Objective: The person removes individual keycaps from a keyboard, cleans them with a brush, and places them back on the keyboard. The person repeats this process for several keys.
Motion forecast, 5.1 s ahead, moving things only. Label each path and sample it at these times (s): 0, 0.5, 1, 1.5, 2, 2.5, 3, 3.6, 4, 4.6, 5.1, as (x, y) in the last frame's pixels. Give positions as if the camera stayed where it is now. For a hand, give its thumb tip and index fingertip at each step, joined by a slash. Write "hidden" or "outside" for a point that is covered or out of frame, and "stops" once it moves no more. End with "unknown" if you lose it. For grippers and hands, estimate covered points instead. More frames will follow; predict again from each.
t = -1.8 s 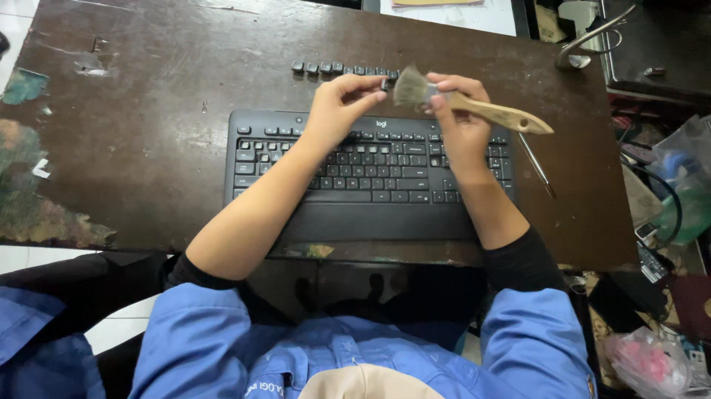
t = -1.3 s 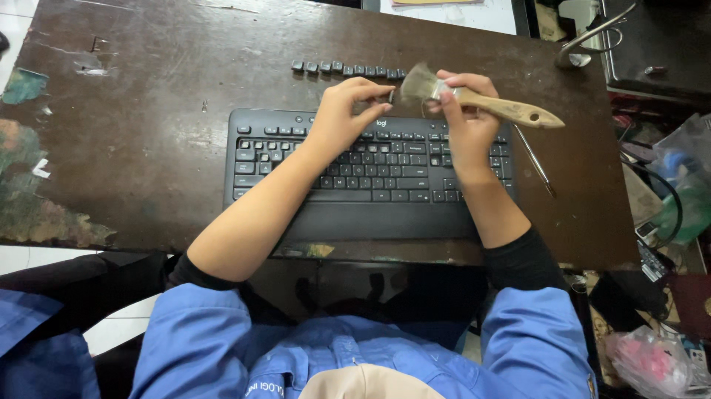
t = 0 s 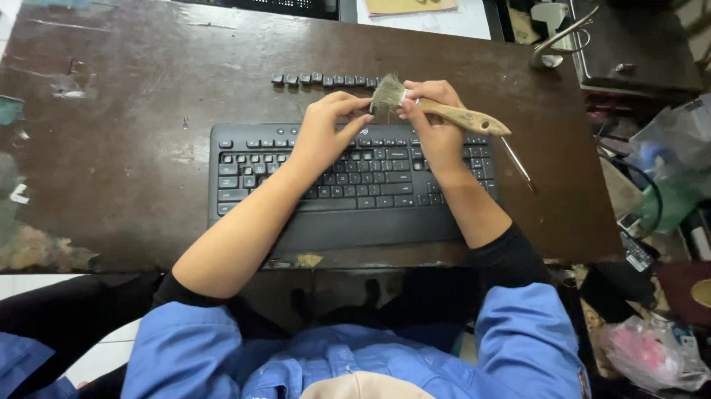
wooden-handled paintbrush: (441, 110) (446, 112) (430, 110) (445, 108) (436, 108) (435, 104) (439, 102) (435, 108) (420, 87) (461, 104) (462, 116)
black keycap: (371, 109) (367, 113) (371, 105) (371, 105) (371, 106) (370, 106) (369, 97) (367, 95) (364, 95) (381, 115) (385, 122)
left hand: (370, 118)/(373, 102) (369, 120)/(371, 106) (371, 117)/(373, 102) (370, 115)/(372, 100) (368, 118)/(372, 102) (369, 113)/(372, 96) (367, 105)/(371, 92) (365, 102)/(371, 91) (363, 101)/(369, 88) (379, 123)/(382, 111) (384, 128)/(387, 120)
right hand: (404, 99)/(410, 98) (396, 106)/(403, 103) (400, 101)/(401, 105) (403, 107)/(407, 104) (404, 105)/(407, 101) (407, 100)/(410, 97) (408, 98)/(412, 95) (406, 107)/(409, 103) (414, 97)/(422, 102) (458, 104)/(454, 99) (441, 117)/(451, 114)

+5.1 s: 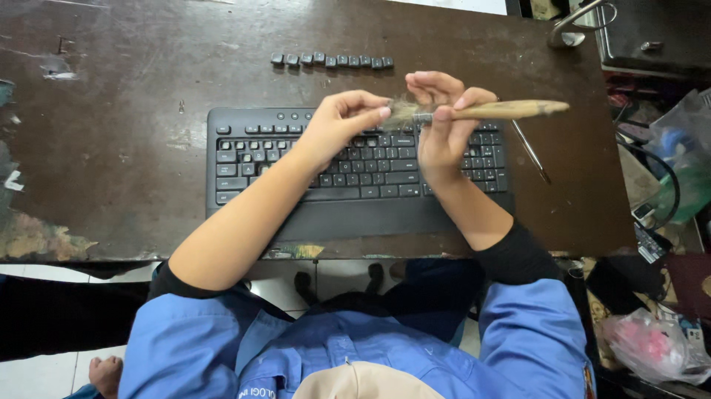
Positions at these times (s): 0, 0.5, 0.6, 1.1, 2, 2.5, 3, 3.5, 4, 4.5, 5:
wooden-handled paintbrush: (475, 112) (452, 91) (451, 95) (411, 143) (411, 143) (411, 143) (411, 143) (411, 143) (411, 143) (411, 143) (428, 135)
black keycap: (389, 106) (371, 91) (371, 93) (371, 116) (370, 136) stops
black keycap: (388, 62) (388, 62) (388, 62) (388, 62) (388, 62) (388, 62) (388, 62) (388, 62) (360, 82) stops
left hand: (387, 113)/(391, 105) (373, 101)/(377, 82) (373, 104)/(377, 85) (367, 130)/(377, 79) (367, 136)/(362, 105) (371, 140)/(361, 107) (365, 142)/(357, 108) (356, 102)/(354, 98) (360, 82)/(360, 63) (365, 89)/(366, 64) (362, 85)/(365, 66)
right hand: (449, 103)/(460, 100) (443, 96)/(449, 82) (444, 100)/(450, 85) (377, 120)/(373, 105) (376, 144)/(374, 135) (374, 142)/(378, 142) (372, 148)/(385, 151) (392, 67)/(388, 32) (359, 89)/(356, 74) (362, 97)/(363, 64) (433, 147)/(450, 136)

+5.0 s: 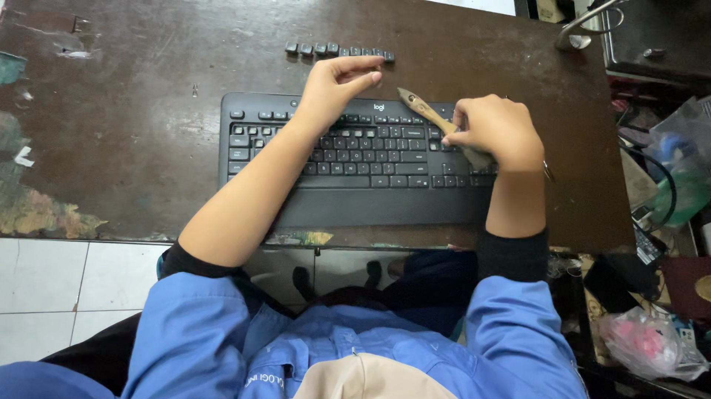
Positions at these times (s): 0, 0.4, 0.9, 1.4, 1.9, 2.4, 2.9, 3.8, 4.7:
wooden-handled paintbrush: (447, 125) (451, 58) (452, 47) (464, 39) (463, 51) (472, 83) (475, 64) (478, 46) (462, 58)
black keycap: (373, 70) (371, 70) (366, 68) (369, 75) (372, 83) (363, 92) (370, 86) (376, 75) hidden
left hand: (379, 77)/(383, 58) (378, 80)/(381, 56) (373, 79)/(376, 57) (374, 86)/(378, 67) (378, 96)/(381, 67) (378, 98)/(381, 49) (370, 97)/(377, 48) (370, 65)/(384, 61) (369, 69)/(378, 85)
right hand: (444, 141)/(460, 131) (440, 72)/(446, 66) (430, 56)/(435, 48) (434, 58)/(440, 41) (434, 54)/(441, 38) (395, 89)/(420, 69) (404, 76)/(428, 64) (414, 74)/(435, 63) (400, 86)/(418, 70)

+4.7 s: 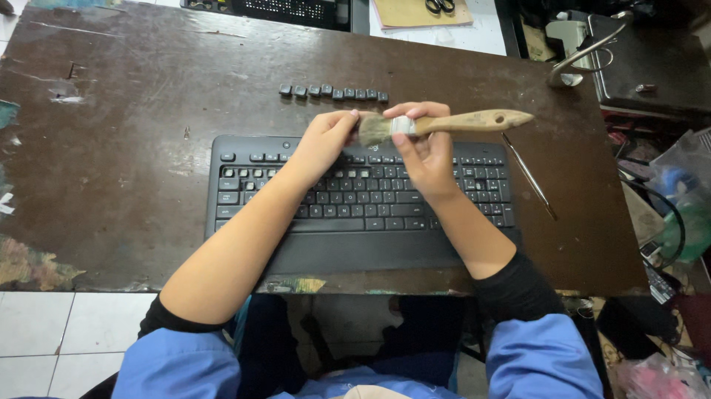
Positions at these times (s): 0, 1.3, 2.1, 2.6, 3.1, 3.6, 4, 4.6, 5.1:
wooden-handled paintbrush: (447, 123) (449, 117) (419, 132) (432, 140) (441, 132) (442, 160) (440, 151) (436, 158) (439, 144)
left hand: (361, 111)/(371, 127) (368, 109)/(378, 124) (358, 107)/(376, 107) (361, 102)/(379, 120) (360, 106)/(366, 134) (362, 109)/(378, 123) (368, 106)/(370, 136) (364, 107)/(373, 131) (369, 110)/(371, 138)
right hand: (391, 131)/(409, 115) (396, 124)/(414, 112) (378, 132)/(389, 121) (386, 132)/(398, 119) (385, 134)/(401, 120) (388, 148)/(401, 141) (393, 138)/(407, 130) (384, 149)/(397, 140) (387, 137)/(401, 131)

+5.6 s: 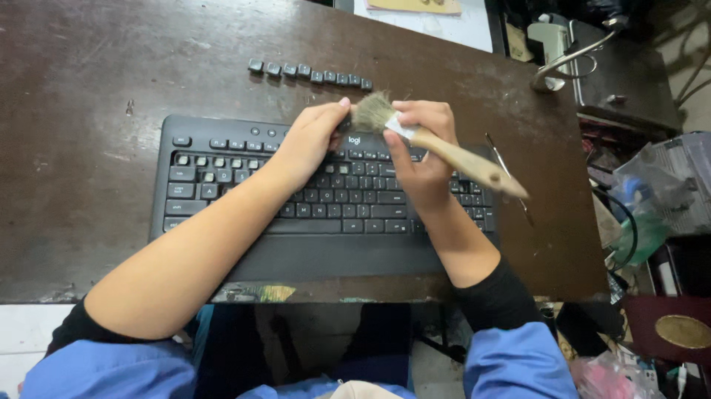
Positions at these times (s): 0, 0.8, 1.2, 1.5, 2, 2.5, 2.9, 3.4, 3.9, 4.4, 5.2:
wooden-handled paintbrush: (440, 147) (451, 148) (430, 135) (453, 184) (454, 166) (426, 199) (450, 199) (430, 180) (459, 154) (459, 122) (428, 121)
black keycap: (344, 124) (343, 114) (349, 124) (343, 123) (343, 124) (350, 122) (356, 121) (359, 110) (363, 99) (368, 109) (364, 111)
left hand: (354, 98)/(357, 129) (347, 91)/(370, 109) (353, 99)/(365, 130) (351, 84)/(389, 105) (354, 88)/(385, 113) (368, 118)/(369, 152) (356, 98)/(381, 119) (364, 104)/(374, 134) (365, 110)/(367, 83) (370, 119)/(375, 94) (365, 122)/(366, 99)
right hand: (384, 132)/(399, 124) (396, 125)/(410, 121) (382, 121)/(398, 113) (394, 169)/(420, 149) (395, 152)/(421, 133) (369, 172)/(384, 165) (388, 178)/(406, 168) (383, 153)/(397, 143) (411, 130)/(428, 121) (411, 108)/(421, 103) (395, 110)/(405, 105)

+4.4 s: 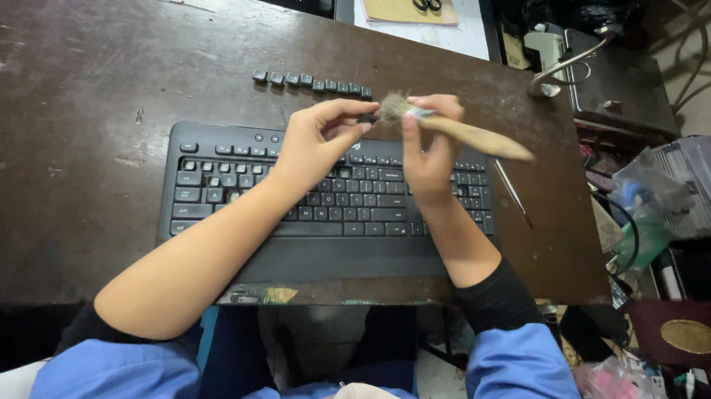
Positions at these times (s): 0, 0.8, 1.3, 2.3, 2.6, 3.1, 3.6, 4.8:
wooden-handled paintbrush: (453, 129) (424, 128) (428, 150) (432, 136) (434, 165) (432, 155) (428, 161) (423, 130)
black keycap: (367, 117) (363, 120) (364, 126) hidden hidden (355, 127) (355, 124) (354, 113)
left hand: (368, 127)/(373, 103) (363, 130)/(365, 108) (363, 134)/(368, 114) (365, 136)/(367, 100) (366, 139)/(370, 101) (365, 134)/(365, 95) (362, 130)/(363, 90) (360, 121)/(359, 82)
right hand: (407, 117)/(416, 111) (392, 119)/(401, 113) (383, 131)/(393, 120) (379, 128)/(395, 123) (376, 145)/(390, 139) (383, 133)/(393, 128) (383, 139)/(394, 130) (388, 118)/(399, 111)

